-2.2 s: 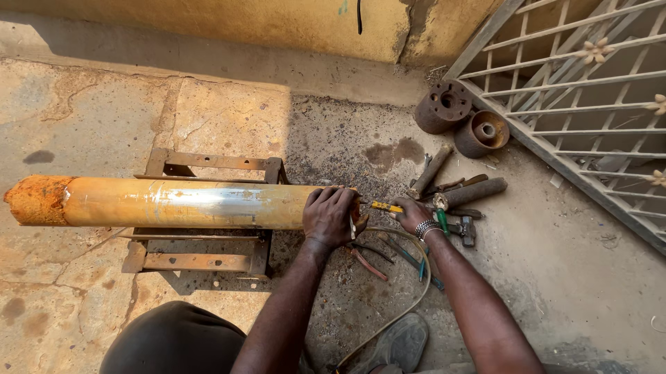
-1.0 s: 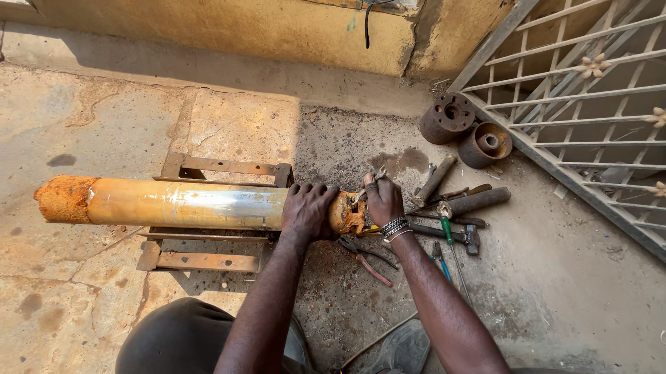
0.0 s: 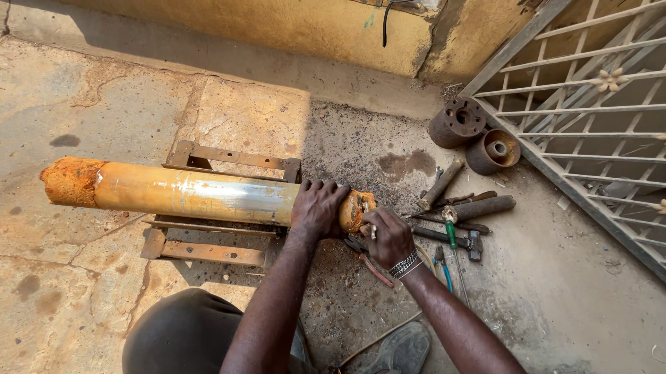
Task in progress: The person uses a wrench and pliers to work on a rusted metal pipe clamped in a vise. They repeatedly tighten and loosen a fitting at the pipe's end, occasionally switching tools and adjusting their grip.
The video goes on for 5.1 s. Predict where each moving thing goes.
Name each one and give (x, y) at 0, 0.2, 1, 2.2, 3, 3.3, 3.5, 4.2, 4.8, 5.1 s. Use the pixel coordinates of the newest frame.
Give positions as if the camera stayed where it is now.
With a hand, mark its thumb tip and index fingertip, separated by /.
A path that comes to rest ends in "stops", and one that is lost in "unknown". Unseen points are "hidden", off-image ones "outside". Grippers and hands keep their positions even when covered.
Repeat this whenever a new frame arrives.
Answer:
small metal wrench: (370, 221) (378, 176) (374, 219) (372, 186) (383, 179) (358, 220) (377, 176) (354, 225) (385, 204) (366, 202)
right hand: (372, 218)/(369, 216) (383, 170)/(379, 187) (374, 215)/(368, 210) (368, 177)/(368, 188) (380, 171)/(377, 183) (363, 206)/(362, 208) (375, 169)/(372, 184) (355, 219)/(355, 220) (381, 200)/(379, 201) (365, 198)/(364, 202)

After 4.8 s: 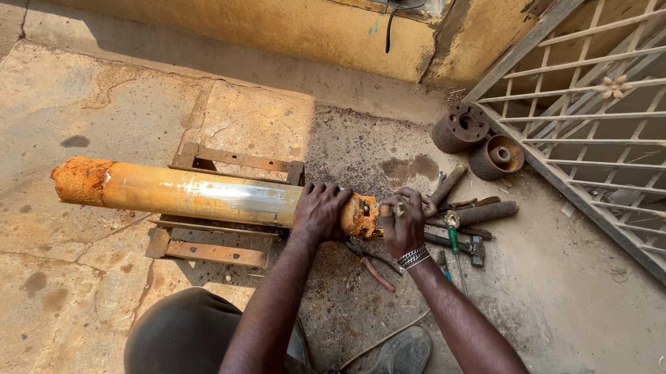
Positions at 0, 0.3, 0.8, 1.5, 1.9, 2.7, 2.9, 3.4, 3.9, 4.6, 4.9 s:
small metal wrench: (389, 209) (370, 207) (355, 226) (383, 187) (396, 194) (369, 223) (386, 191) (383, 187) (380, 185) (378, 221) (380, 199)
right hand: (385, 205)/(383, 206) (368, 202)/(367, 207) (353, 232)/(351, 228) (377, 182)/(375, 196) (390, 190)/(387, 198) (369, 221)/(367, 218) (386, 181)/(382, 193) (385, 177)/(377, 191) (383, 175)/(376, 191) (376, 214)/(371, 211) (369, 194)/(368, 199)

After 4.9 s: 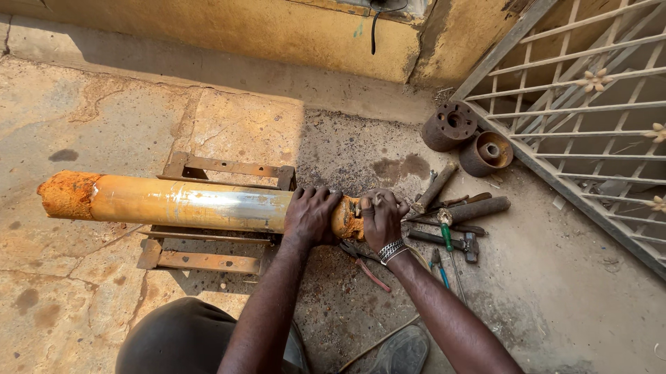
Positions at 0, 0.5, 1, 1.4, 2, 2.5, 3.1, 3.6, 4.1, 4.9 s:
small metal wrench: (371, 204) (363, 221) (362, 227) (357, 220) (384, 211) (379, 192) (368, 198) (364, 198) (357, 227) (372, 191)
right hand: (360, 200)/(360, 204) (362, 219)/(361, 217) (363, 226)/(363, 225) (354, 224)/(354, 222) (378, 205)/(374, 205) (371, 186)/(369, 196) (363, 193)/(361, 199) (359, 186)/(363, 199) (360, 222)/(358, 217) (366, 187)/(364, 198)

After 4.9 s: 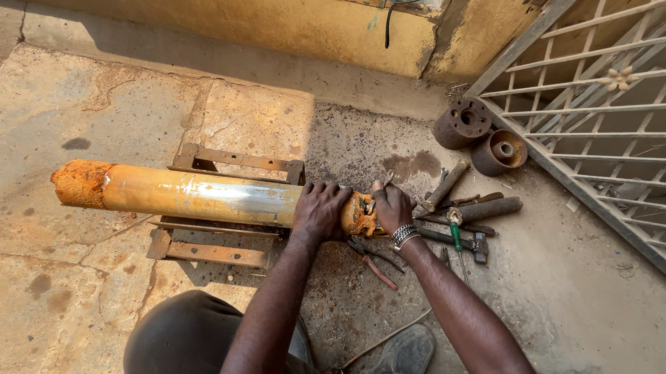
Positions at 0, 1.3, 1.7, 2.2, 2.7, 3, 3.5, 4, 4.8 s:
long rusty yellow metal pipe: (213, 197) (225, 199) (225, 199) (225, 199) (224, 199) (224, 198) (222, 201) (224, 210) (225, 205)
left hand: (344, 238)/(345, 190) (359, 228)/(366, 201) (359, 224)/(366, 199) (359, 224)/(366, 204) (356, 225)/(363, 204) (356, 225)/(364, 198) (361, 225)/(363, 206) (376, 209)/(367, 195) (372, 208)/(364, 195)

